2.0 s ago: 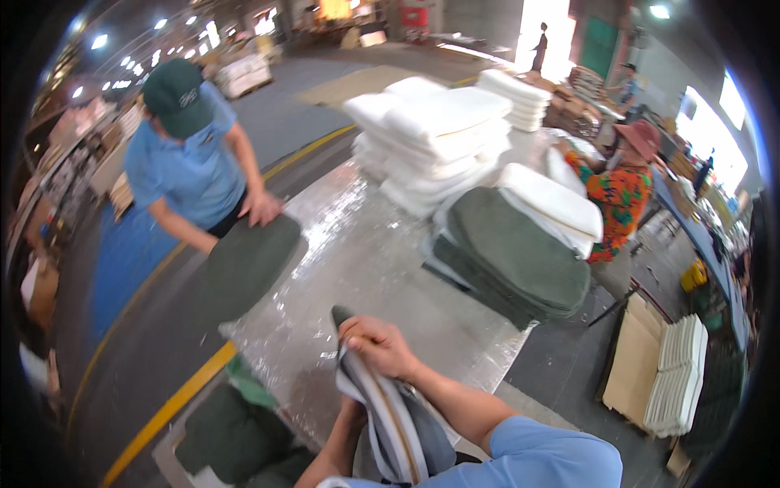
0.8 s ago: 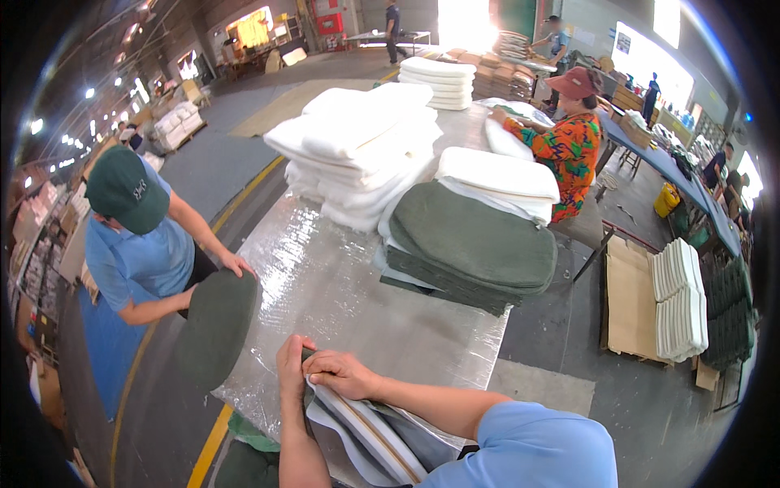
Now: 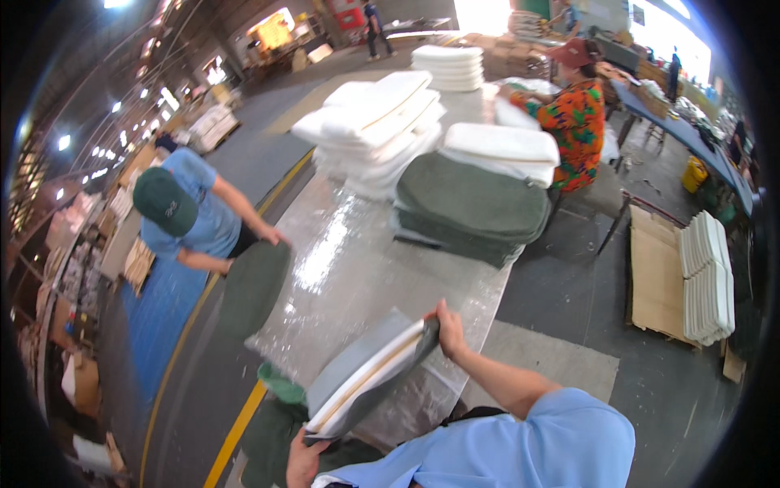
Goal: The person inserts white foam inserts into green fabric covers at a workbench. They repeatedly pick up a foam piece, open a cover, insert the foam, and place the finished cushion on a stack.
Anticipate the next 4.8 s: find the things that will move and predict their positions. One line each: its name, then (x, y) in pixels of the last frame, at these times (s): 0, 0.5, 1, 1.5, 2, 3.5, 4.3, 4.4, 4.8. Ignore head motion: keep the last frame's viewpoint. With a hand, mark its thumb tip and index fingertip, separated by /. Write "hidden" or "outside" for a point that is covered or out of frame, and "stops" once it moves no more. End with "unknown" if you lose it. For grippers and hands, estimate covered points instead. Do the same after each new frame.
green fabric-covered cushion: (368, 376) (404, 346) (422, 337) (421, 335) (421, 344) (405, 307) (414, 347) (402, 359) (392, 356)
left hand: (330, 443)/(319, 422) (408, 418)/(401, 398) (404, 267)/(397, 248) (406, 254)/(407, 251) (402, 274)/(403, 272) (419, 299)/(379, 263) (406, 346)/(391, 289) (359, 314)/(385, 288) (328, 308)/(342, 322)
right hand: (440, 300)/(422, 319) (414, 234)/(396, 248) (415, 266)/(422, 263) (405, 268)/(418, 273) (407, 296)/(415, 296) (412, 228)/(385, 241) (404, 344)/(399, 307) (411, 380)/(402, 350) (466, 340)/(450, 291)

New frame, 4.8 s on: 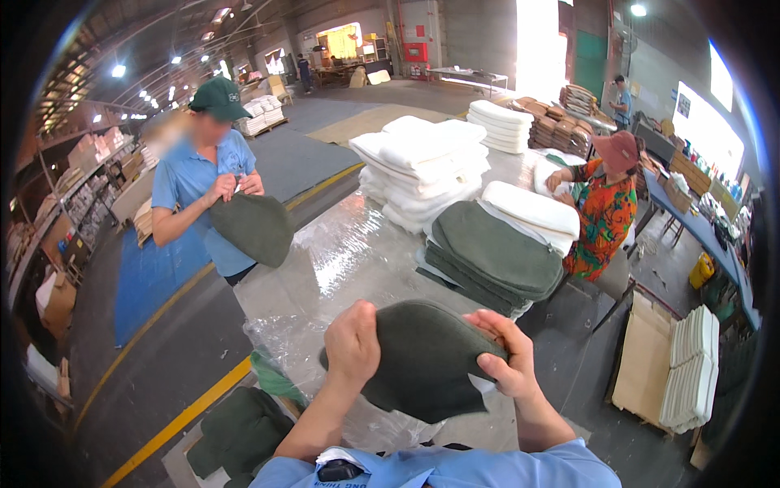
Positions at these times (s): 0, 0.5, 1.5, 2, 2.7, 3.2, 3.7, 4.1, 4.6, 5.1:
green fabric-covered cushion: (417, 359) (400, 400) (390, 420) (390, 430) (385, 397) (416, 363) (412, 361) (393, 364) (395, 360) (402, 354)
left hand: (369, 305)/(372, 323) (410, 418)/(411, 387) (305, 409)/(307, 410) (322, 402)/(325, 413) (302, 377)/(315, 384) (410, 445)/(380, 402) (431, 373)/(395, 345) (379, 338)/(382, 332) (378, 303)/(367, 295) (387, 284)/(387, 280)
right hand: (485, 354)/(479, 313) (488, 372)/(467, 381) (463, 400)/(470, 402) (464, 400)/(466, 419) (458, 338)/(455, 350) (451, 272)/(427, 284) (429, 317)/(425, 320) (398, 321)/(388, 332) (395, 310)/(396, 314) (393, 285)/(401, 295)

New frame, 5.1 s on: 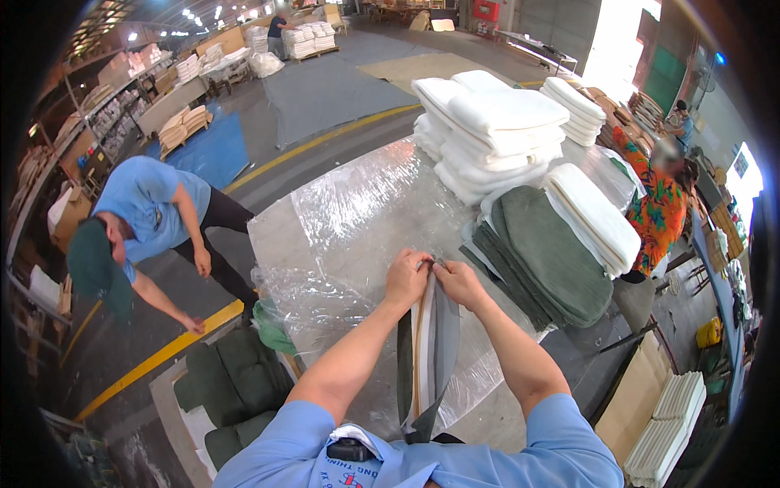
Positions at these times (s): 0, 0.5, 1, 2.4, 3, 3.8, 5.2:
green fabric-covered cushion: (425, 348) (431, 355) (426, 349) (425, 345) (401, 346) (401, 396) (397, 396)
left hand: (428, 263)/(428, 259) (427, 275)/(428, 275) (415, 273)/(416, 272) (346, 432)/(361, 425) (350, 419)/(348, 400) (295, 408)/(314, 398) (318, 431)/(331, 417)
right hand: (434, 267)/(440, 278) (429, 303)/(438, 302) (443, 246)/(423, 261) (425, 247)/(423, 255) (451, 253)/(450, 257) (510, 332)/(480, 338) (495, 332)/(474, 331)

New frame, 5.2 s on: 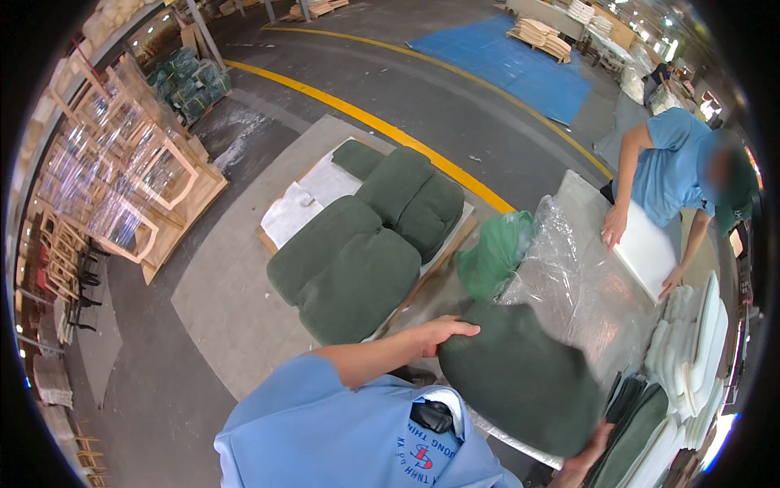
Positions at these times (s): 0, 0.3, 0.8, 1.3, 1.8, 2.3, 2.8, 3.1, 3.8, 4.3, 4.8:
green fabric-covered cushion: (522, 378) (508, 298) (381, 291) (354, 239) (362, 247) (365, 249) (372, 251) stops
white foam insert: (658, 457) (658, 457) (658, 457) (658, 457) (658, 457) (658, 457) (658, 457) (658, 457) (658, 457) (658, 457) (670, 477)
left hand: (481, 328)/(484, 330) (450, 352)/(460, 340) (350, 284)/(376, 297) (333, 260)/(332, 269) (357, 256)/(357, 267) (343, 240)/(349, 246) (357, 255)/(347, 248) (435, 290)/(431, 276) (542, 394)/(545, 393) (551, 377)/(553, 376) (546, 384)/(547, 380)
right hand: (595, 428)/(584, 412) (511, 356)/(526, 335) (416, 314)/(420, 296) (451, 255)/(451, 256) (463, 373)/(461, 372) (466, 397)/(463, 396) (461, 441)/(459, 437) (474, 483)/(473, 479) outside outside outside

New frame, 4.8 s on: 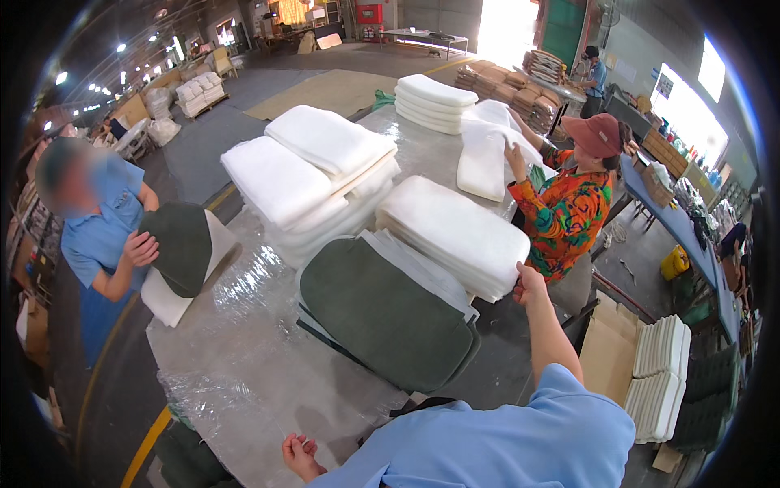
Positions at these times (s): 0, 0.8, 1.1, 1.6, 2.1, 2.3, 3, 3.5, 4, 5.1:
white foam insert: (455, 224) (469, 209) (430, 242) (268, 437) (271, 451) (279, 445) (296, 438) (296, 438) (296, 438) (278, 436)
left hand: (290, 437)/(288, 433) (302, 431)/(304, 427) (299, 438)/(302, 432) (231, 463)/(224, 451) outside/(242, 482) outside/(255, 483) outside outside outside (210, 473)/(216, 461)
right hand: (514, 259)/(514, 268) (510, 221)/(512, 218) (525, 255)/(522, 238) (388, 406)/(377, 391) (350, 419)/(345, 407) (342, 421)/(336, 408) (370, 396)/(375, 388) (368, 396)/(372, 394) (360, 401)/(369, 390) (328, 410)/(332, 404)

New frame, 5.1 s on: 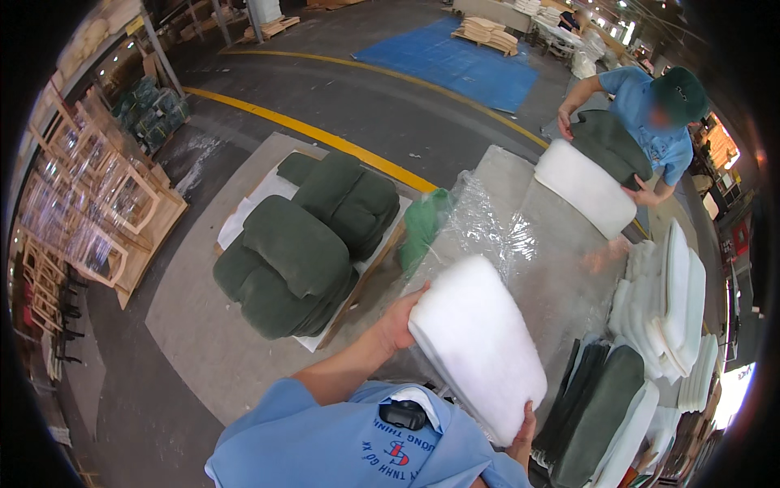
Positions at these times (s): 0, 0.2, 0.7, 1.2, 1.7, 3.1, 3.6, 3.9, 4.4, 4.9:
white foam insert: (479, 348) (484, 352) (487, 359) (464, 351) (487, 340) (472, 355) (481, 354) (477, 355) (479, 358) (488, 370)
left hand: (427, 283)/(447, 291) (439, 301)/(456, 304) (443, 333)/(457, 341) (470, 348)/(482, 355) (409, 264)/(414, 279) (387, 262)/(379, 266) (501, 395)/(517, 395) (494, 394)/(509, 396) (495, 393)/(511, 395) (510, 391)/(524, 383)
right hand: (530, 401)/(513, 390) (534, 406)/(514, 395) (548, 411)/(535, 395) (539, 401)/(531, 386) (544, 398)/(542, 386) (531, 397)/(527, 394) (499, 403)/(503, 404) (503, 417)/(500, 418) (498, 409)/(502, 405) (493, 459)/(490, 459)

